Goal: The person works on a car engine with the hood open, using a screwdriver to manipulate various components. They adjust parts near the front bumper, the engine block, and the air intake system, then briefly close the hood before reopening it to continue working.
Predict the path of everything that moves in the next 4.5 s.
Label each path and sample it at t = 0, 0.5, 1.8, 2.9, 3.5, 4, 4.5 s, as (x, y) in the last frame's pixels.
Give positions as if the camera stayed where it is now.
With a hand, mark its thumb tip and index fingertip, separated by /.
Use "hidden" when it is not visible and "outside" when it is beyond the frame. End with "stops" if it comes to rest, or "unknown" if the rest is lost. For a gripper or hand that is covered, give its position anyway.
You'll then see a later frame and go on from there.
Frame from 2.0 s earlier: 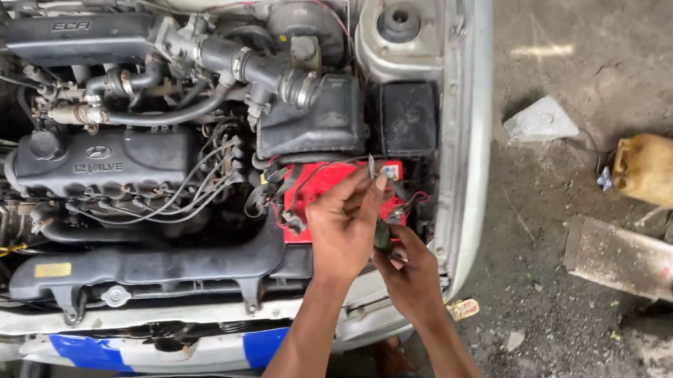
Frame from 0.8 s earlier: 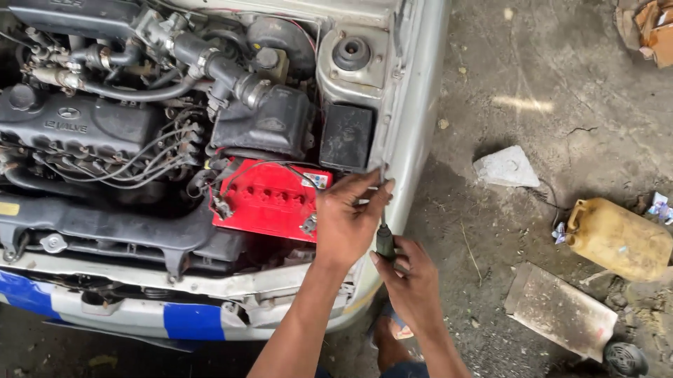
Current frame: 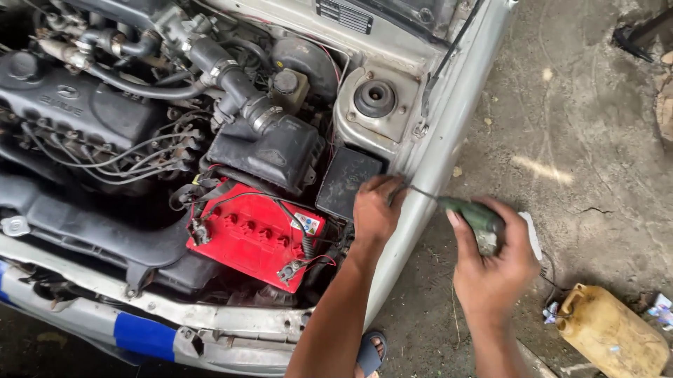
green-handled screwdriver: (450, 204) (430, 159) (437, 160) (441, 161) (447, 157) (441, 161) (425, 160)
left hand: (407, 187)/(403, 176) (405, 170)/(410, 152) (410, 174)/(410, 158) stops
right hand: (453, 217)/(485, 202) (424, 165)/(454, 125) (452, 153)/(462, 134) (460, 147)/(456, 125) (467, 146)/(480, 122) (440, 156)/(454, 132) (430, 149)/(436, 129)

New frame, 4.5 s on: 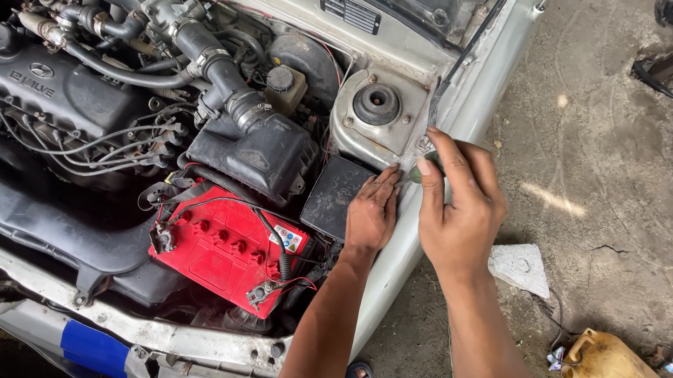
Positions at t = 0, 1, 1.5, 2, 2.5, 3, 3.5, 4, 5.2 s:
green-handled screwdriver: (417, 173) (421, 176) (432, 188) (449, 184) (474, 168) outside outside outside outside
left hand: (398, 190)/(401, 172) (399, 191)/(401, 172) (400, 193)/(402, 171) (406, 191)/(407, 170) (402, 182)/(405, 167) (536, 108)/(530, 99) (525, 13)/(515, 3) (523, 5)/(507, 1) (525, 0)/(524, 3)
right hand: (424, 159)/(434, 134) (439, 173)/(447, 133) (435, 190)/(454, 150) (448, 196)/(461, 152) (419, 159)/(450, 164) outside outside outside outside

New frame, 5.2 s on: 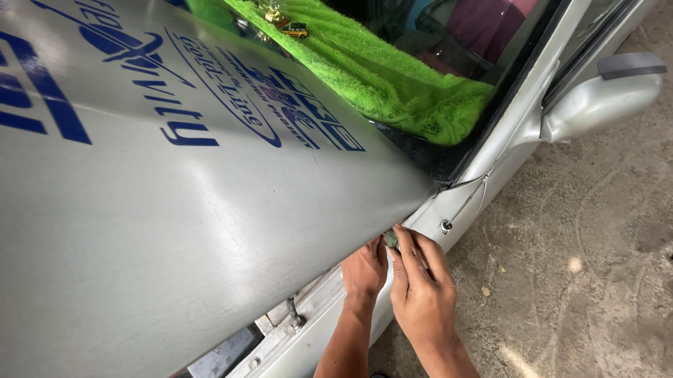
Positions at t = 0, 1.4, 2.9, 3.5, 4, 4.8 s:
green-handled screwdriver: (391, 239) (389, 234) (412, 225) (406, 231) (406, 229) (412, 226)
right hand: (392, 251)/(397, 227) (384, 242)/(394, 222) (405, 223)/(426, 233) (410, 221)/(437, 224) (394, 230)/(424, 225) (403, 232)/(426, 218)

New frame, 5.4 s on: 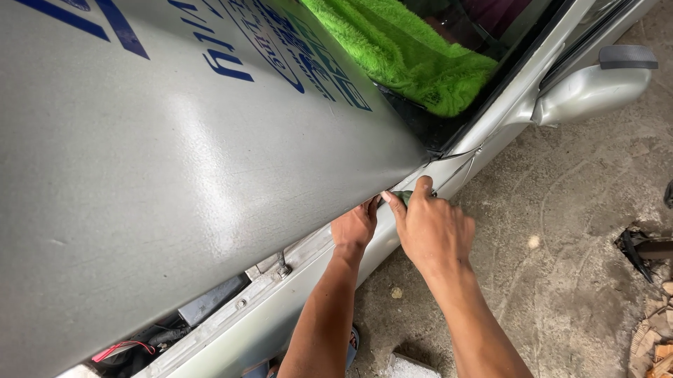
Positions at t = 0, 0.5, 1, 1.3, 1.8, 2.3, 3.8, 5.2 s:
green-handled screwdriver: (402, 196) (400, 198) (401, 195) (396, 198) (393, 203) (401, 207) outside (139, 188)
left hand: (377, 197)/(373, 200) (377, 196)/(371, 201) (377, 196)/(372, 201) (378, 196)/(374, 199) (378, 198)/(374, 201) (376, 201)/(376, 197) outside (175, 203)/(178, 200)
right hand: (393, 195)/(422, 192) (389, 196)/(421, 194) (395, 203)/(417, 191) (392, 205)/(418, 188) (382, 200)/(402, 201) (391, 200)/(410, 210) outside (140, 193)/(140, 169)

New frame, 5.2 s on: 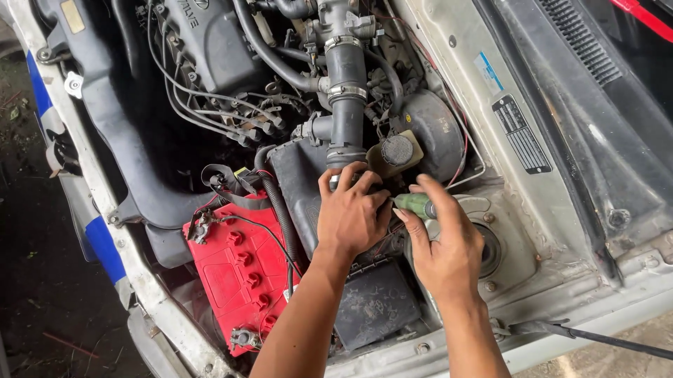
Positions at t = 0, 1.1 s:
green-handled screwdriver: (408, 203) (387, 186)
right hand: (403, 208)/(421, 175) (390, 184)/(402, 163)

